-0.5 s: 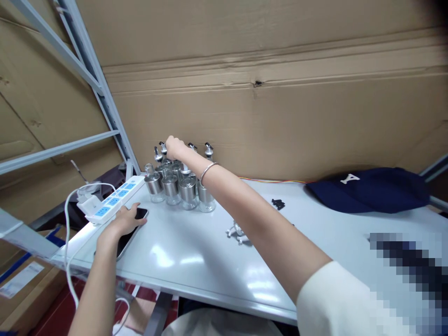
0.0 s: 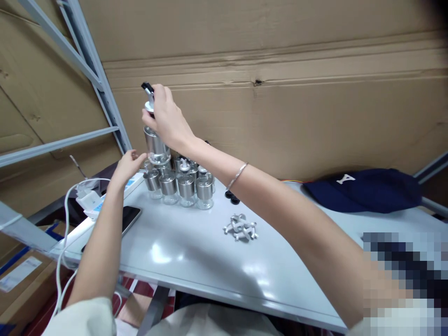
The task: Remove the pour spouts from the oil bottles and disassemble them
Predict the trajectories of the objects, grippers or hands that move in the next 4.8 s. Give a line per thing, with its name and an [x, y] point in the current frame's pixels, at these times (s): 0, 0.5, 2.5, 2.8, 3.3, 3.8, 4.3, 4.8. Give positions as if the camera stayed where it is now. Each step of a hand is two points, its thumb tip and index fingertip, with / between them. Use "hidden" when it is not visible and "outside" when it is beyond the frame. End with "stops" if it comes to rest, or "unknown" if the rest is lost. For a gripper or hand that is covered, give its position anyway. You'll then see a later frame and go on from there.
steel-sleeved glass oil bottle: [205, 190] [205, 190] hidden [206, 189] [204, 226] [256, 272] [262, 281] [268, 282]
steel-sleeved glass oil bottle with spout: [157, 143] [155, 186] [168, 185] stops
steel-sleeved glass oil bottle with spout: [153, 161] [145, 156] [151, 180] [154, 182] stops
silver pour spout: hidden [206, 162] hidden [205, 166] [197, 192] [258, 241] [271, 244] [279, 249]
black spout lever: hidden hidden hidden hidden [199, 183] [262, 227] [276, 231] [288, 242]
left hand: [147, 157]/[140, 153] [138, 124]/[140, 126] [132, 170]/[135, 168] [142, 161]/[134, 152] [204, 199]/[190, 177] [262, 257]/[248, 218] [277, 257]/[274, 227] [277, 259]/[274, 233]
right hand: [147, 112]/[148, 95] [144, 164]/[147, 154] unknown

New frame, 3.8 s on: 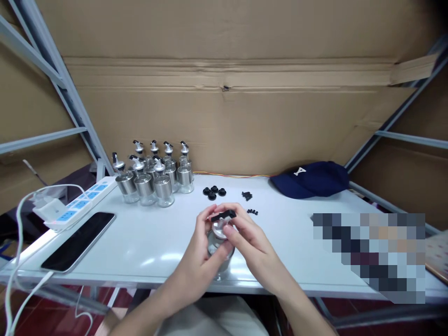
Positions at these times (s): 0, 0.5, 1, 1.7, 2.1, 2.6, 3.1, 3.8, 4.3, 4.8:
steel-sleeved glass oil bottle: [221, 254] [226, 260] [230, 260] [230, 258] [229, 256] [197, 221] [183, 189] stops
silver pour spout: [221, 226] [231, 227] [237, 231] [236, 228] [275, 205] [261, 231] [262, 233] [258, 235] [255, 236] [251, 234]
black spout lever: [225, 215] [235, 216] [245, 224] [244, 218] [282, 194] [262, 224] [263, 226] [260, 226] [258, 226] [250, 217]
black rubber stopper: hidden hidden hidden hidden [269, 210] [260, 237] [259, 239] [255, 241] [252, 243] [254, 247]
left hand: [226, 240]/[216, 208] [236, 238]/[237, 214] [237, 239]/[237, 220] [234, 239]/[238, 226] [229, 240]/[237, 223] [195, 199]/[198, 184] [183, 166]/[182, 163] unknown
right hand: [225, 225]/[210, 223] [235, 225]/[219, 219] [244, 230]/[230, 223] [246, 220]/[228, 222] [282, 196]/[265, 201] [265, 222]/[261, 226] [265, 226]/[262, 229] unknown

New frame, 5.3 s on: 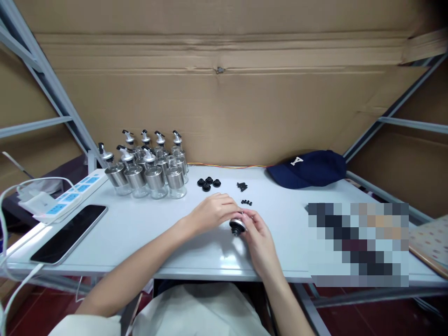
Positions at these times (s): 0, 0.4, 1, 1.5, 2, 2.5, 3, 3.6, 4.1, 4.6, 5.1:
silver pour spout: [238, 222] [225, 199] [222, 210] [226, 217] [226, 213] [222, 210] [220, 208] [221, 211] [221, 206] [221, 206] [217, 201]
black spout lever: [234, 199] [227, 192] [226, 204] [230, 209] [239, 187] [250, 192] [246, 190] [244, 190] stops
small black spout tip cap: hidden hidden hidden hidden [234, 205] [229, 204] [227, 200] [228, 204] [229, 199] [228, 200] [241, 183]
black rubber stopper: [237, 229] [225, 208] hidden hidden hidden hidden hidden hidden hidden hidden hidden
left hand: [241, 216]/[241, 215] [231, 201]/[226, 193] [227, 216]/[226, 213] [226, 217]/[222, 220] [228, 212]/[222, 217] [225, 209]/[217, 215] [224, 207]/[216, 213] [225, 210]/[218, 213] [234, 218]/[221, 207] [234, 218]/[221, 209] [231, 212]/[218, 205]
right hand: [242, 213]/[239, 213] [227, 194]/[226, 196] [221, 208]/[226, 207] [219, 212]/[236, 214] [244, 187]/[243, 203] [252, 188]/[248, 190] [255, 192]/[246, 192] [253, 193]/[243, 193] [232, 196]/[229, 200] [227, 197]/[235, 210] [242, 186]/[239, 185]

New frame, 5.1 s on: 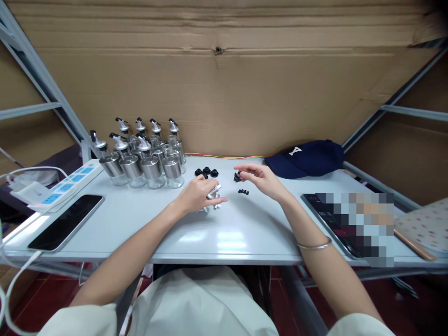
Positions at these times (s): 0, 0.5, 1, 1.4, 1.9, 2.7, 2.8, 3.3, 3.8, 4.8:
silver pour spout: [214, 190] [214, 191] [215, 191] [216, 192] [217, 193] [228, 185] [227, 186] [222, 183] [225, 182] [234, 169]
small black spout tip cap: [239, 172] [244, 194] stops
black rubber stopper: hidden hidden hidden hidden hidden [222, 183] [221, 184] [216, 182] [220, 182] [228, 166]
left hand: [227, 201]/[215, 194] [228, 200]/[215, 194] [228, 201]/[215, 195] [228, 202]/[215, 195] [227, 205]/[216, 195] [221, 188]/[221, 181] [220, 188]/[221, 183] [218, 183]/[212, 187] [223, 178]/[213, 189] [226, 159]/[216, 170]
right hand: [239, 175]/[237, 174] [246, 194]/[244, 194] [255, 195]/[247, 193] [249, 190]/[241, 191] [243, 186]/[236, 191] [230, 183]/[234, 195] [228, 186]/[232, 196] [225, 186]/[224, 190] [229, 184]/[226, 186] [234, 174]/[234, 179]

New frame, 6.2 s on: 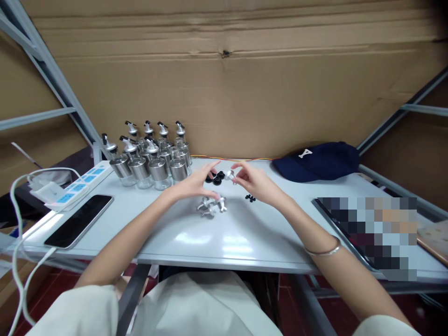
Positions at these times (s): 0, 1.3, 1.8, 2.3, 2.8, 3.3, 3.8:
steel-sleeved glass oil bottle with spout: [159, 171] [159, 171] [159, 171] [160, 173] [187, 224] [235, 224] [238, 224]
silver pour spout: [229, 175] [220, 197] hidden hidden hidden hidden hidden
left hand: [218, 195]/[221, 163] [214, 226]/[224, 189] [158, 152]/[145, 141] [159, 154]/[151, 149] [193, 205]/[187, 195] [251, 204]/[249, 192] [250, 199]/[247, 187]
right hand: [233, 179]/[231, 173] [227, 202]/[220, 196] [235, 181]/[231, 178] [241, 175]/[237, 171] [244, 171]/[240, 170] [261, 189]/[235, 183] [253, 194]/[236, 190]

